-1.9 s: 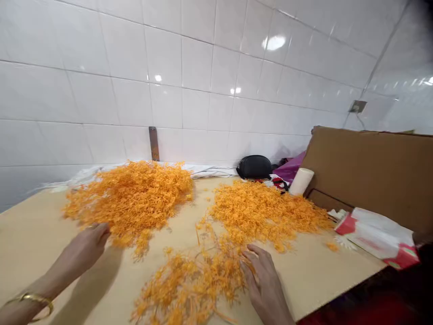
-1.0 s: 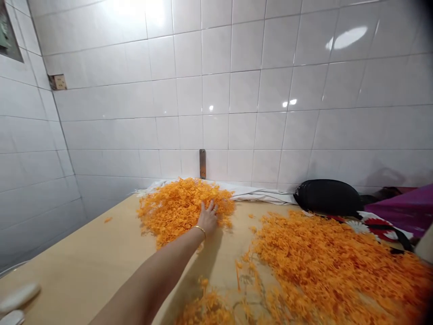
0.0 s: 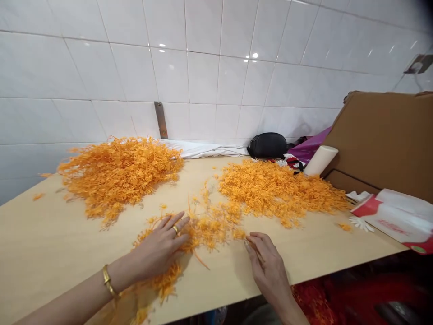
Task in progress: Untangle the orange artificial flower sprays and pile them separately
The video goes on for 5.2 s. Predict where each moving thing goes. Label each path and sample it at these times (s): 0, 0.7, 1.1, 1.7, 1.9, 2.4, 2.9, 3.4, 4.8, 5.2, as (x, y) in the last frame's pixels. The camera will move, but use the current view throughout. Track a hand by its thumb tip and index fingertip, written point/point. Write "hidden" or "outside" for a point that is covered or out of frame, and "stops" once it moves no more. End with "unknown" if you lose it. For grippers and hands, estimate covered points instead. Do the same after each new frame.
loose tangle of orange flower sprays: (173, 248) (142, 206) (140, 209) stops
orange flower spray: hidden hidden (198, 190) (200, 194) (202, 195) (202, 197) (203, 200) (202, 195) stops
left hand: (184, 249)/(191, 242) (159, 199)/(165, 200) (186, 198)/(193, 192) (198, 184)/(201, 189) (201, 187)/(200, 188) (199, 185)/(204, 189) (202, 189)/(202, 188) (194, 187)/(195, 188) (198, 187)/(197, 189) (199, 186)/(199, 188)
right hand: (250, 247)/(246, 240) (217, 201)/(217, 193) (216, 186)/(214, 187) (201, 189)/(204, 194) (210, 181)/(211, 189) (205, 186)/(207, 193) (203, 188)/(209, 195) (207, 183)/(208, 185) (230, 176)/(229, 180) (229, 179)/(226, 175)

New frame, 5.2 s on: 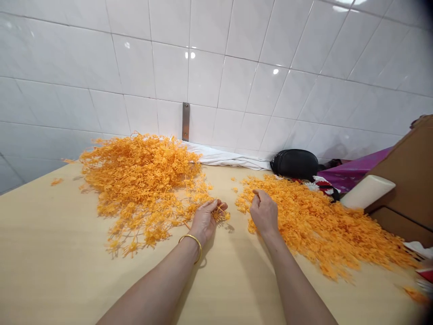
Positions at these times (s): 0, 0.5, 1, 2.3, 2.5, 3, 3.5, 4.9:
orange flower spray: (221, 214) (219, 214) (216, 216) (222, 216) (228, 222) (230, 222) (228, 222) hidden
left hand: (220, 201)/(220, 203) (214, 201)/(217, 202) (216, 204)/(216, 205) (221, 209)/(222, 210) (226, 213)/(228, 212) (229, 212)/(231, 213) (232, 208)/(231, 216) (216, 217)/(215, 217)
right hand: (256, 199)/(251, 193) (225, 210)/(227, 218) (222, 222)/(224, 229) (219, 267)/(214, 267) (266, 240)/(265, 220) (276, 212)/(283, 198) (249, 223)/(242, 215) (239, 198)/(239, 205)

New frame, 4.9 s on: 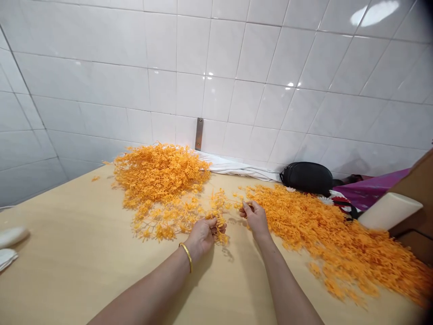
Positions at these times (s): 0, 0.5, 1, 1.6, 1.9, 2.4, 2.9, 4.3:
orange flower spray: (220, 228) (229, 230) (227, 233) (230, 227) (231, 226) (227, 224) (229, 221) (226, 224)
left hand: (219, 219)/(219, 218) (228, 221)/(228, 217) (230, 220)/(230, 222) (228, 217)/(227, 216) (230, 219)/(229, 217) (226, 216)/(224, 216) (223, 214)/(223, 211) (219, 209)/(222, 209)
right hand: (242, 203)/(243, 210) (237, 203)/(236, 212) (236, 204)/(238, 212) (240, 216)/(240, 216) (229, 214)/(234, 219) (258, 205)/(264, 209) (238, 216)/(240, 221) (220, 222)/(221, 223)

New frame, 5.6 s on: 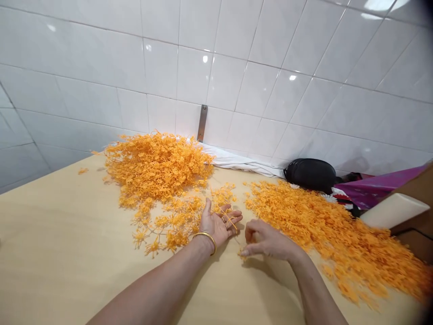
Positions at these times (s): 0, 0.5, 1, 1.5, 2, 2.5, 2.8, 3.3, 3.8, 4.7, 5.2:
orange flower spray: (231, 226) (229, 215) (229, 217) (238, 215) (233, 218) (232, 223) (234, 219) (230, 222) (234, 211) (231, 230) (234, 226)
left hand: (213, 201)/(229, 206) (225, 210)/(228, 203) (221, 200)/(235, 210) (228, 209)/(230, 211) (235, 213)/(234, 213) (234, 214)/(234, 212) (234, 214)/(237, 210) (227, 209)/(233, 209) (225, 204)/(232, 205) (230, 213)/(230, 217) (234, 212)/(236, 219)
right hand: (244, 249)/(248, 240) (234, 217)/(230, 216) (224, 222)/(230, 220) (246, 212)/(248, 215) (240, 222)/(239, 223) (235, 220)/(239, 217) (228, 225)/(225, 219) (229, 234)/(233, 242) (239, 220)/(234, 224) (240, 252)/(253, 259) (250, 213)/(246, 210)

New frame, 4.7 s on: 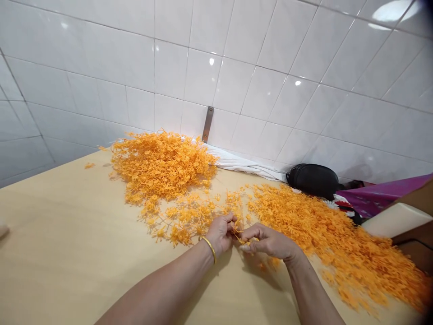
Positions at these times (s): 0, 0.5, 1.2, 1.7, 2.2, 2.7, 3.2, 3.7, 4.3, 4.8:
orange flower spray: (235, 231) (238, 227) (239, 222) (234, 227) hidden hidden hidden hidden hidden hidden
orange flower spray: hidden hidden hidden (226, 198) (226, 198) (237, 202) (240, 218) (240, 215) (242, 213) (234, 217)
left hand: (234, 214)/(234, 218) (238, 213)/(240, 220) (241, 214)/(240, 222) (236, 211)/(238, 217) (244, 217)/(244, 227) (239, 214)/(240, 217) (239, 214)/(237, 215) (234, 214)/(231, 211) (237, 208)/(236, 212) (235, 209)/(237, 212)
right hand: (245, 252)/(257, 260) (254, 214)/(250, 211) (245, 207)/(252, 219) (280, 206)/(284, 207) (236, 211)/(231, 209) (248, 205)/(246, 211) (244, 209)/(243, 215) (249, 221)/(245, 215) (242, 217)/(242, 215) (231, 224)/(239, 234)

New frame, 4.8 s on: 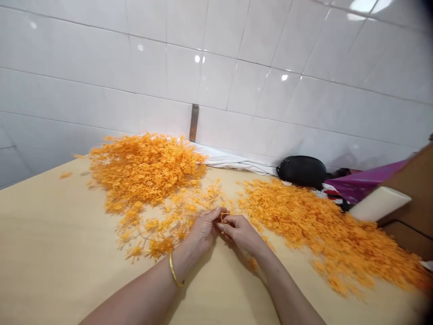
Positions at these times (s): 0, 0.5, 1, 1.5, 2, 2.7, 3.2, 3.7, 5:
orange flower spray: (223, 217) (219, 232) (210, 224) (217, 229) (218, 227) (219, 222) (221, 221) (220, 229) (225, 219)
left hand: (223, 208)/(226, 211) (224, 210)/(228, 213) (212, 202)/(221, 209) (230, 213)/(230, 218) (227, 214)/(227, 216) (225, 213)/(221, 216) (229, 214)/(223, 219) (230, 218)/(224, 223) (238, 221)/(234, 229)
right hand: (219, 224)/(227, 234) (224, 243)/(227, 252) (270, 201)/(269, 200) (240, 222)/(244, 226) (226, 224)/(221, 221) (234, 206)/(232, 213) (233, 207)/(234, 215) (265, 196)/(265, 208) (236, 205)/(235, 213)

